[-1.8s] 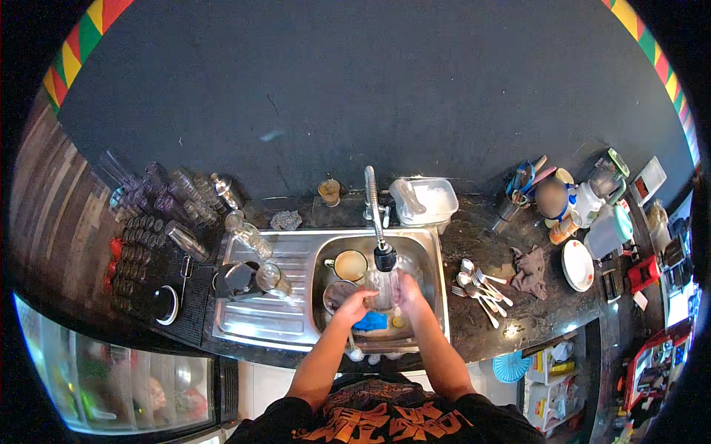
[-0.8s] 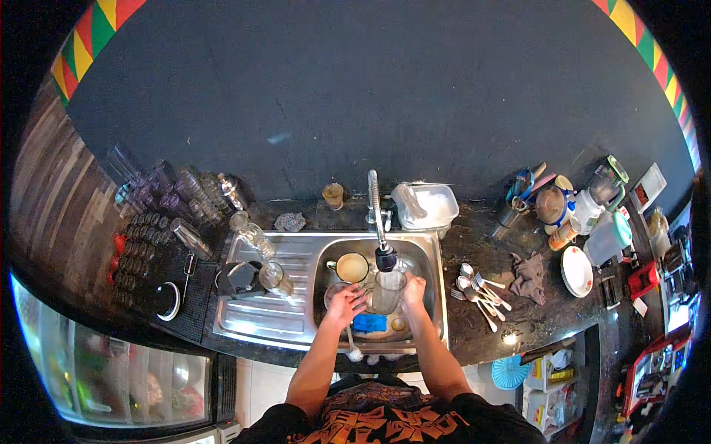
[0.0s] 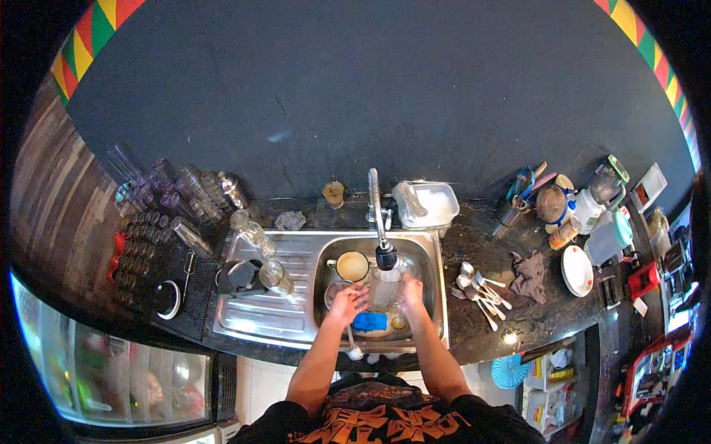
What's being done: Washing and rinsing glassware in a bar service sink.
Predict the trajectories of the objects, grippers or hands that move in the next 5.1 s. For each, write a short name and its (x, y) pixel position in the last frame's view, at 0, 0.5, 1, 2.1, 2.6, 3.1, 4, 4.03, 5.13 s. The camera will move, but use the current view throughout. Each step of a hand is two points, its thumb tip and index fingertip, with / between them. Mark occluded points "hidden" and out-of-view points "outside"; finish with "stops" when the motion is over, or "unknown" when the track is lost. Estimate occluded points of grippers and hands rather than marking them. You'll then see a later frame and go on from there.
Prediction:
left hand: (357, 292)/(362, 284) (379, 283)/(394, 286) (372, 283)/(386, 284) (368, 278)/(373, 280) (360, 273)/(368, 275) (368, 276)/(376, 273) (365, 287)/(369, 284) (364, 288)/(368, 285) (370, 287)/(376, 289)

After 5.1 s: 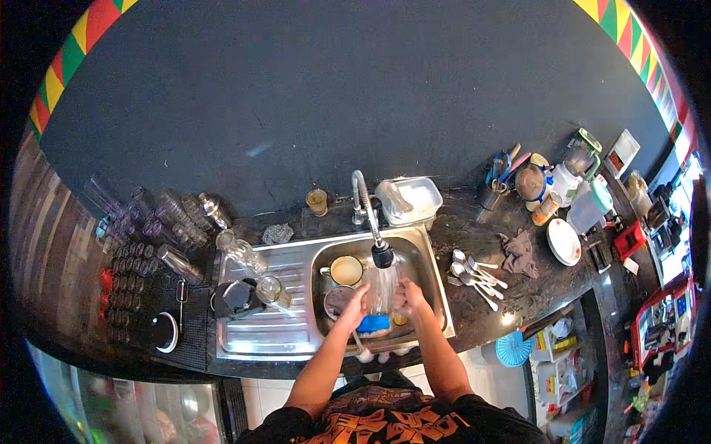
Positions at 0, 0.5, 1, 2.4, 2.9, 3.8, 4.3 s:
clear glass mug with handle: (383, 296) (381, 293) (390, 288) (206, 343) (197, 332) (142, 329) (146, 327)
left hand: (368, 288)/(374, 289) (370, 286)/(383, 285) (374, 281)/(391, 277) (197, 344)/(206, 340) (184, 327)/(198, 329) (133, 332)/(141, 333) (139, 327)/(147, 323)
right hand: (402, 280)/(405, 289) (387, 270)/(378, 277) (394, 249)/(387, 247) (409, 289)/(406, 291) (397, 286)/(393, 286) (376, 300)/(374, 300) (370, 308)/(367, 307)

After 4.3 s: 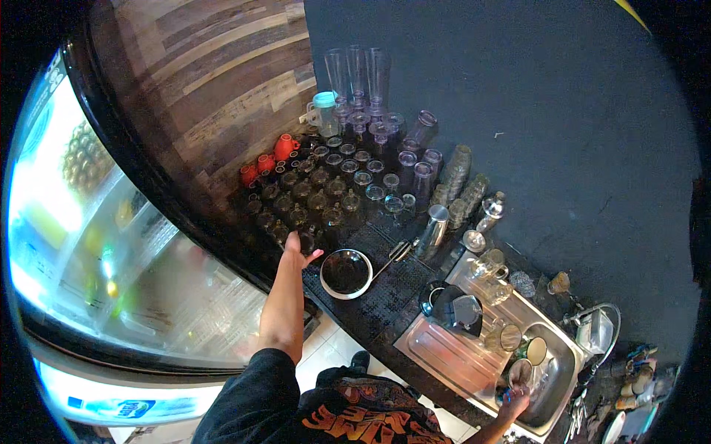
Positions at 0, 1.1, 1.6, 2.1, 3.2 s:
left hand: (298, 233)/(310, 236) (324, 255)/(305, 240) (316, 239)/(309, 228) (340, 227)/(334, 206) (321, 260)/(304, 245)
right hand: (527, 388)/(523, 384) (514, 405)/(508, 405) (515, 402)/(510, 402) (508, 409)/(504, 409) (512, 398)/(509, 397)

